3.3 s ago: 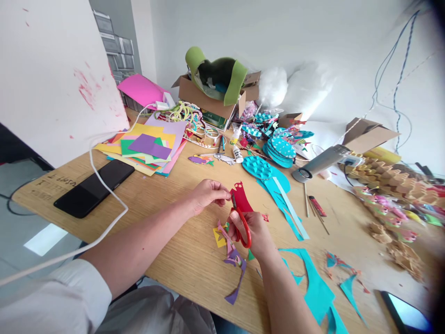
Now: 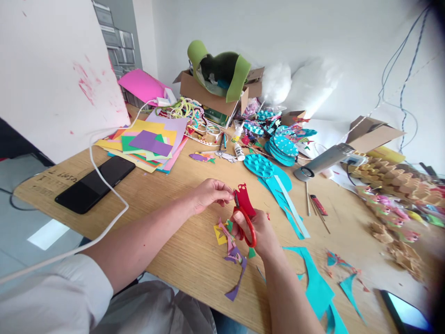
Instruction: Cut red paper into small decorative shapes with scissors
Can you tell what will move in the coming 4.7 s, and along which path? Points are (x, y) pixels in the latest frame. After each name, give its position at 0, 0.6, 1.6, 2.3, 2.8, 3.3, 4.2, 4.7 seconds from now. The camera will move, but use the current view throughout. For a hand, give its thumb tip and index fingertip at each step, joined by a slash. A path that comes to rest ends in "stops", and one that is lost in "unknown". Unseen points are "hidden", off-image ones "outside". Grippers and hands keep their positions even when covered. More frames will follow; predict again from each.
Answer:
red paper piece: (245, 200) (244, 200) (236, 202) stops
right hand: (229, 215)/(233, 226) (230, 212)/(229, 222) (235, 221)/(238, 233) (233, 217)/(237, 229) (233, 213)/(237, 227) stops

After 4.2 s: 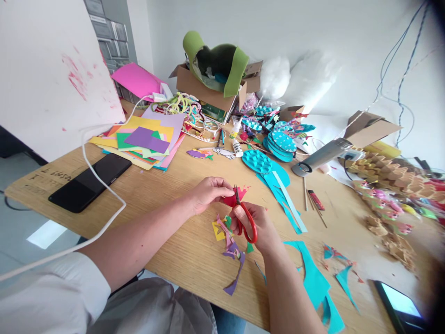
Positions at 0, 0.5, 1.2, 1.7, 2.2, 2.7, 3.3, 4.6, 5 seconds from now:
red-handled scissors: (243, 215) (242, 215) (242, 215) (242, 216) (242, 216) (242, 217) (242, 216) (282, 202) (285, 204)
red paper piece: (233, 198) (233, 198) (233, 199) (232, 199) (232, 199) (231, 200) (231, 199) (249, 191) (252, 190)
left hand: (237, 194)/(231, 193) (237, 193)/(233, 193) (236, 192)/(233, 192) (235, 194)/(233, 195) (236, 194)/(233, 194) (236, 194)/(232, 195) (235, 192)/(233, 194) (215, 182)/(213, 183) (207, 186)/(208, 189)
right hand: (231, 207)/(233, 222) (229, 208)/(231, 219) (227, 210)/(233, 222) (227, 211)/(233, 222) (229, 209)/(234, 222) (229, 211)/(233, 222) (229, 211)/(234, 221) (262, 193)/(265, 198) (265, 192)/(268, 197)

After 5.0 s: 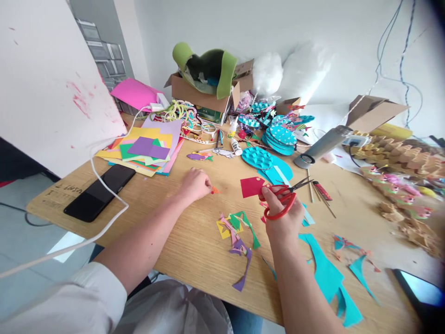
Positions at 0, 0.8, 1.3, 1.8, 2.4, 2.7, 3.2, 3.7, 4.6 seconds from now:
red-handled scissors: (285, 197) (263, 198) (258, 198) (261, 198) (245, 210) stops
red paper piece: (252, 186) (233, 195) (234, 201) (235, 197) (226, 174) (227, 174) (226, 174) (227, 177) (226, 179)
left hand: (210, 187)/(210, 189) (241, 199)/(237, 196) (242, 196)/(238, 194) (236, 198)/(232, 192) (229, 181)/(226, 178) (231, 182)/(228, 179) (230, 182)/(230, 178) (232, 185)/(231, 180) (234, 189)/(233, 182)
right hand: (264, 187)/(267, 192) (243, 195)/(249, 195) (239, 197)/(247, 196) (242, 197)/(249, 197) (230, 203)/(239, 214) (224, 207)/(238, 217) stops

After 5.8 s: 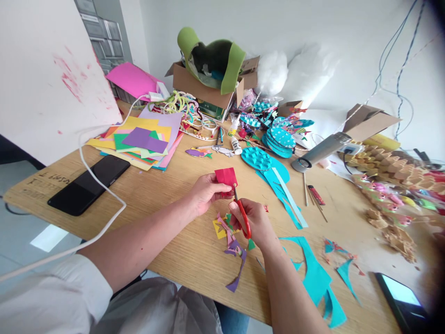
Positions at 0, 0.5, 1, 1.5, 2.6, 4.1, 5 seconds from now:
red paper piece: (226, 178) (227, 178) (228, 179) (232, 178) (235, 180) (240, 185) (242, 188)

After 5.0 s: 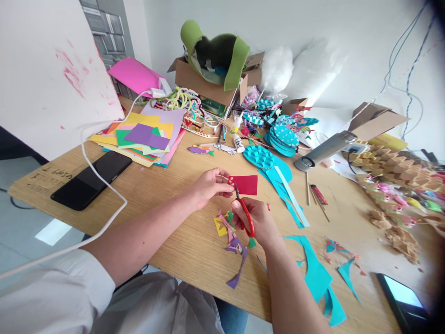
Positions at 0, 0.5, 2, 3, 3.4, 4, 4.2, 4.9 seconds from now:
red paper piece: (244, 186) (245, 188) (247, 194) stops

